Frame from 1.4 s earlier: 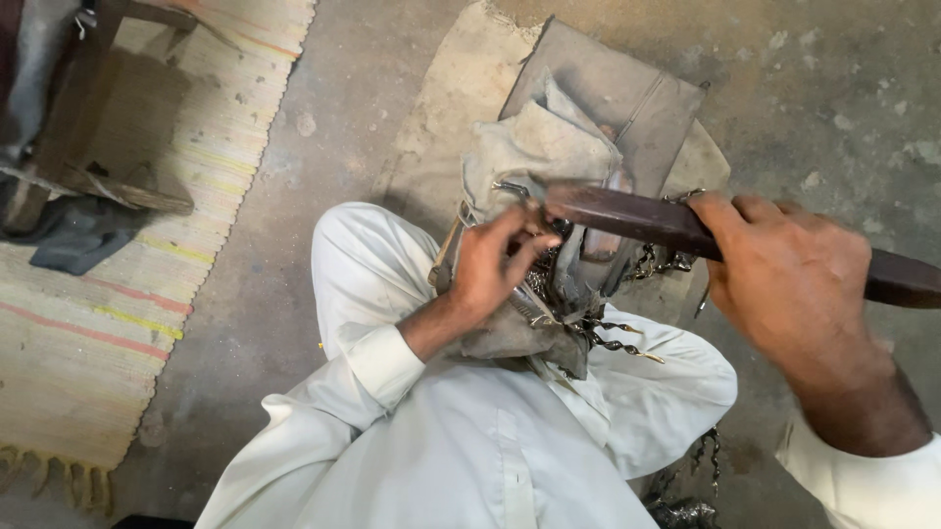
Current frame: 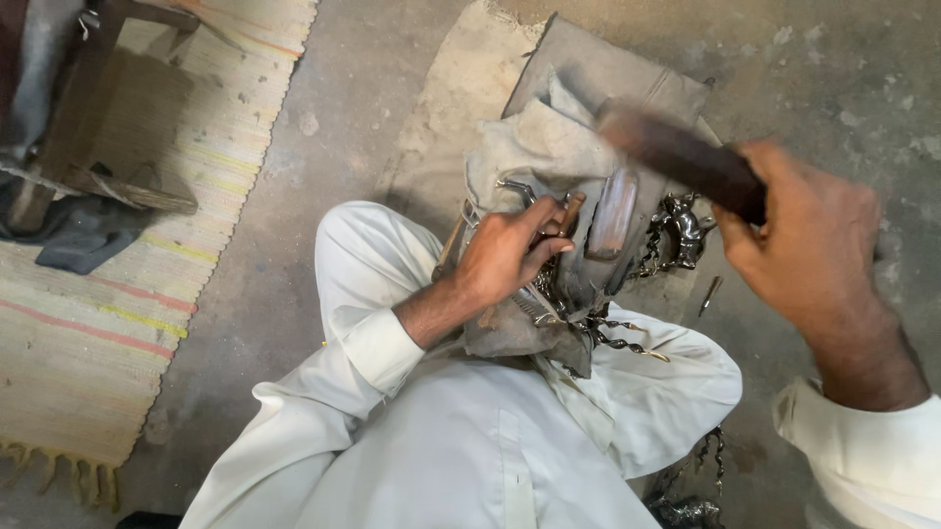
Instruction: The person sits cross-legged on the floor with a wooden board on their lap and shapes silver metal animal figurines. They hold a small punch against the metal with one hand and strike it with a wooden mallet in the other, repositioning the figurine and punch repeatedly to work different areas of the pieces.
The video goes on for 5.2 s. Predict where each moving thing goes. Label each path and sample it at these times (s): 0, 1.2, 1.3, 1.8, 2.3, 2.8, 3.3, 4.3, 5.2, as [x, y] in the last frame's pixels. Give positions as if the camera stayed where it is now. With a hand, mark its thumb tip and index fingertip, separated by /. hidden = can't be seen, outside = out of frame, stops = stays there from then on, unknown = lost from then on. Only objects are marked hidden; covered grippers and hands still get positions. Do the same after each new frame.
dark wooden mallet stick: [720, 178] [745, 195] [749, 206] [718, 243] [737, 209] [688, 243] [727, 271] [732, 201] [735, 185]
small brown punch: [569, 215] [527, 217] [524, 217] [546, 213] [555, 197] [565, 179] [601, 233] [576, 214] [530, 212]
left hand: [567, 244]/[556, 222] [551, 244]/[525, 231] [550, 239]/[525, 230] [557, 245]/[542, 217] [556, 245]/[540, 223] [561, 224]/[563, 191] [576, 262]/[596, 228] [569, 246]/[563, 218] [551, 240]/[526, 221]
right hand: [724, 200]/[735, 156] [697, 184]/[690, 176] [712, 216]/[696, 189] [697, 258]/[701, 217] [705, 231]/[692, 188] [674, 289]/[686, 272] [694, 289]/[723, 271] [723, 218]/[732, 172] [702, 198]/[680, 160]

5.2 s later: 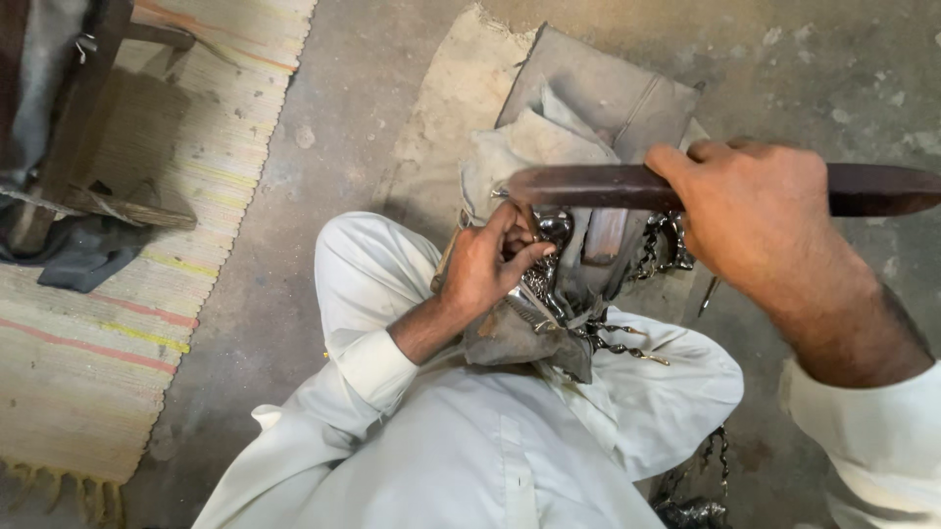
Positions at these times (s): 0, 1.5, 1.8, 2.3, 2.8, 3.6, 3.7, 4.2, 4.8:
dark wooden mallet stick: [728, 188] [698, 248] [691, 275] [717, 284] [723, 234] [725, 184] [731, 190] [755, 253] [732, 260]
small brown punch: [526, 219] [540, 176] [596, 235] [598, 248] [573, 224] [533, 212] [544, 211] [571, 220] [589, 236]
left hand: [548, 246]/[522, 228] [547, 224]/[545, 190] [575, 261]/[590, 230] [571, 261]/[589, 239] [560, 252]/[562, 223] [551, 242]/[528, 225] [551, 244]/[532, 222] [563, 243]/[566, 212] [559, 252]/[575, 233]
right hand: [696, 202]/[672, 165] [689, 288]/[710, 262] [669, 304]/[689, 285] [720, 300]/[731, 273] [713, 259]/[717, 203] [697, 211]/[681, 158] [707, 219]/[699, 172] [744, 271]/[744, 238] [734, 277]/[744, 252]

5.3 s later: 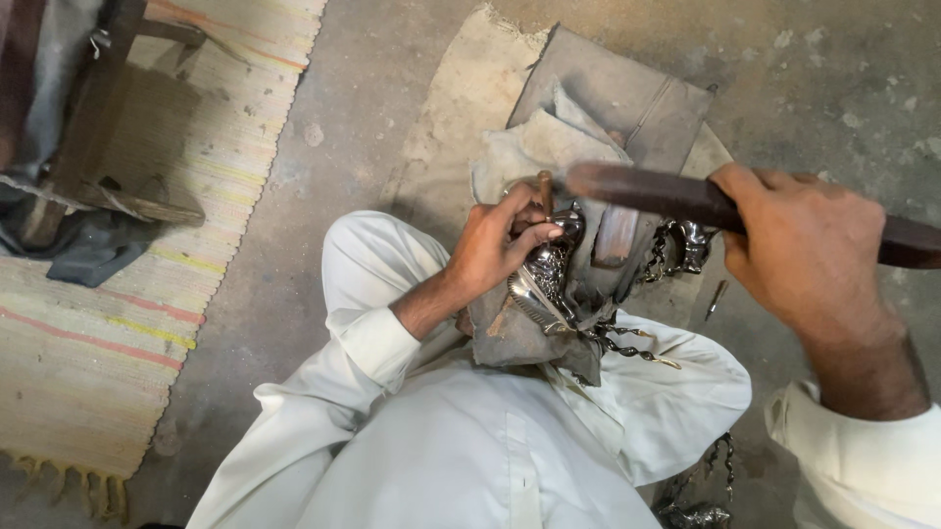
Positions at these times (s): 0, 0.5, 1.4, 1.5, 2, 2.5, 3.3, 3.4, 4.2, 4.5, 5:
dark wooden mallet stick: [757, 212] [732, 170] [714, 239] [704, 240] [703, 268] [684, 269] [765, 224] [750, 231] [738, 278] [802, 235] [726, 254]
small brown punch: [545, 197] [552, 193] [659, 270] [625, 245] [481, 138] [550, 179] [588, 210] [599, 223] [602, 231] [595, 213] [590, 211]
left hand: [558, 230]/[545, 205] [562, 231]/[545, 207] [609, 243]/[682, 223] [638, 250]/[737, 256] [489, 190]/[495, 147] [560, 225]/[560, 190] [576, 246]/[581, 211] [576, 253]/[592, 222] [576, 257]/[588, 230] [581, 248]/[586, 215] [572, 246]/[580, 218]
right hand: [734, 235]/[728, 194] [708, 199]/[699, 146] [698, 268]/[719, 244] [682, 280]/[710, 251] [688, 299]/[710, 284] [668, 300]/[685, 271] [741, 240]/[734, 192] [738, 250]/[746, 210] [731, 290]/[744, 260] [747, 258]/[778, 244] [710, 269]/[735, 238]

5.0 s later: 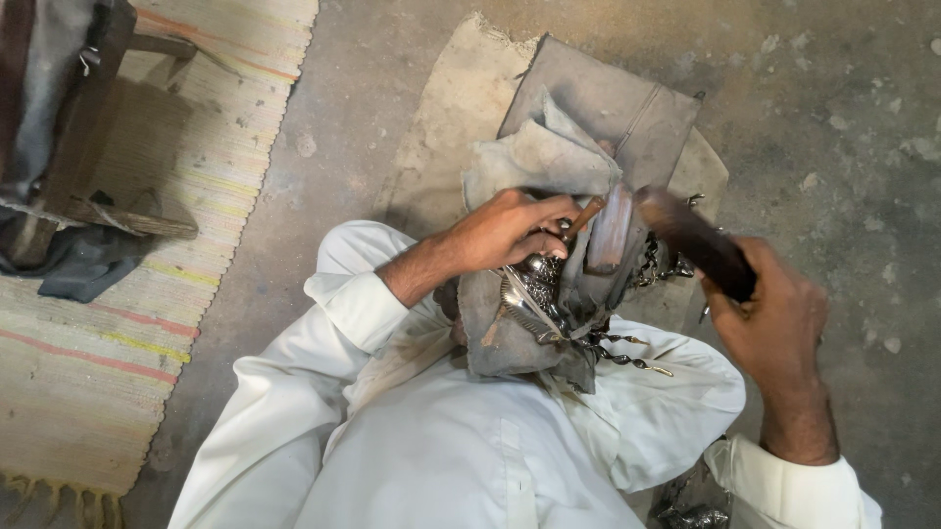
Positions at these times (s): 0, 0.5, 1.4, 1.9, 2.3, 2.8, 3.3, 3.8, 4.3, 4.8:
dark wooden mallet stick: [718, 259] [733, 243] [712, 154] [732, 200] [740, 244] [651, 290] [682, 305] [677, 310] [708, 289] [707, 280]
small brown punch: [582, 219] [559, 210] [558, 192] [594, 211] [601, 230] [539, 186] [595, 256] [601, 226] [608, 237] [586, 202]
left hand: [565, 254]/[572, 226] [561, 239]/[565, 202] [563, 233]/[556, 200] [575, 247]/[588, 212] [572, 260]/[592, 233] [542, 230]/[549, 197] [575, 300]/[589, 264] [572, 261]/[593, 228] [573, 265]/[598, 241] [578, 234]/[578, 208]
right hand: [701, 274]/[726, 243] [719, 261]/[711, 215] [709, 181]/[705, 130] [723, 242]/[747, 217] [715, 268]/[745, 251] [626, 317]/[638, 299] [645, 318]/[660, 302] [641, 331]/[653, 308] [700, 302]/[720, 267] [692, 299]/[704, 258]

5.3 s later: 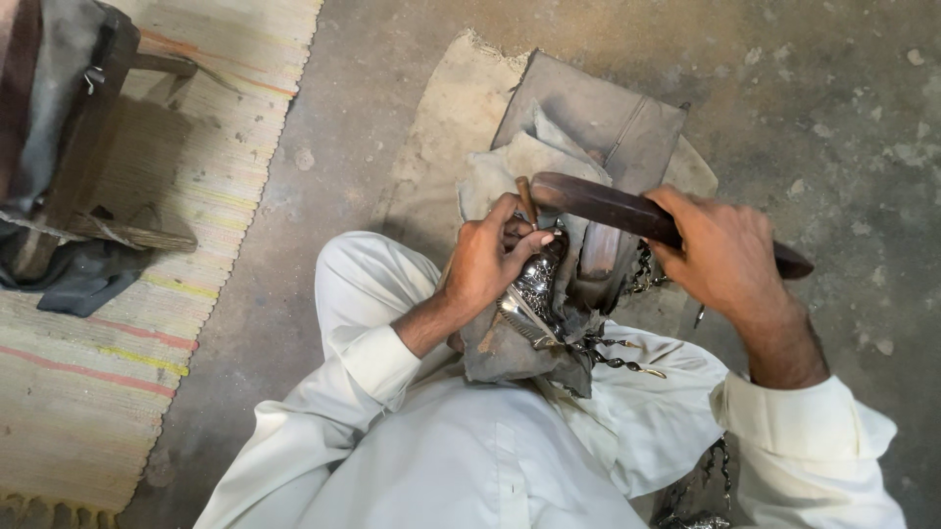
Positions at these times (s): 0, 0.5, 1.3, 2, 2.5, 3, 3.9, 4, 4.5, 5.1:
dark wooden mallet stick: [669, 223] [700, 157] [703, 256] [673, 291] [713, 291] [679, 289] [681, 299] [676, 288] [654, 176] [729, 179]
small brown punch: [528, 203] [541, 201] [602, 228] [605, 232] [610, 244] [602, 235] [580, 191] [554, 191] [533, 203] [563, 198]
left hand: [548, 237]/[524, 220] [556, 240]/[538, 217] [572, 261]/[590, 234] [576, 264]/[592, 241] [571, 271]/[595, 252] [575, 267]/[594, 240] [574, 228]/[576, 204] [560, 231]/[555, 204] [550, 236]/[530, 213] [564, 239]/[560, 207]
right hand: [654, 241]/[650, 204] [686, 182]/[670, 133] [705, 288]/[716, 251] [659, 319]/[679, 298] [699, 310]/[720, 287] [666, 316]/[688, 290] [671, 326]/[693, 308] [656, 317]/[677, 296] [649, 197]/[656, 147] [707, 199]/[691, 154]

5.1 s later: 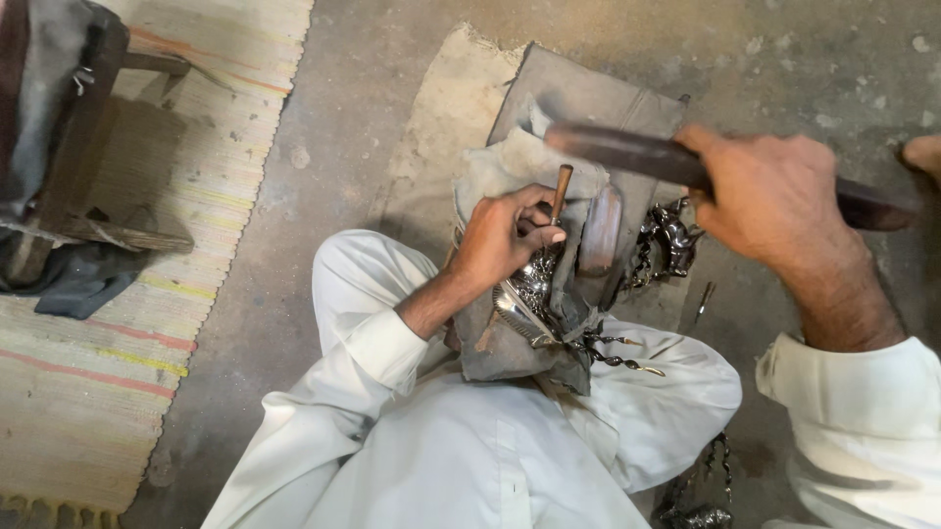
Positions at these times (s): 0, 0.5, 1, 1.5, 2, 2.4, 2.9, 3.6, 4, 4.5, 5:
dark wooden mallet stick: [728, 173] [735, 215] [676, 282] [706, 190] [715, 176] [741, 209] [728, 223] [723, 210] [717, 202] [724, 207] [710, 276]
small brown punch: [560, 194] [606, 220] [578, 189] [544, 201] [561, 205] [586, 204] [603, 216] [553, 200] [552, 207] [579, 211] [599, 207]
left hand: [562, 235]/[558, 204] [573, 256]/[598, 224] [573, 231]/[574, 200] [554, 237]/[539, 212] [560, 239]/[551, 208] [573, 244]/[580, 210] [575, 248]/[593, 218] [558, 240]/[545, 214] [556, 244]/[542, 220] [571, 247]/[566, 219] [579, 241]/[590, 218]
right hand: [705, 194]/[689, 148] [710, 249]/[738, 218] [676, 316]/[690, 286] [689, 216]/[683, 175] [702, 205]/[697, 157] [728, 227]/[735, 190] [712, 258]/[741, 232] [708, 220]/[700, 185] [698, 227]/[684, 178] [714, 227]/[717, 186] [701, 299]/[706, 265]

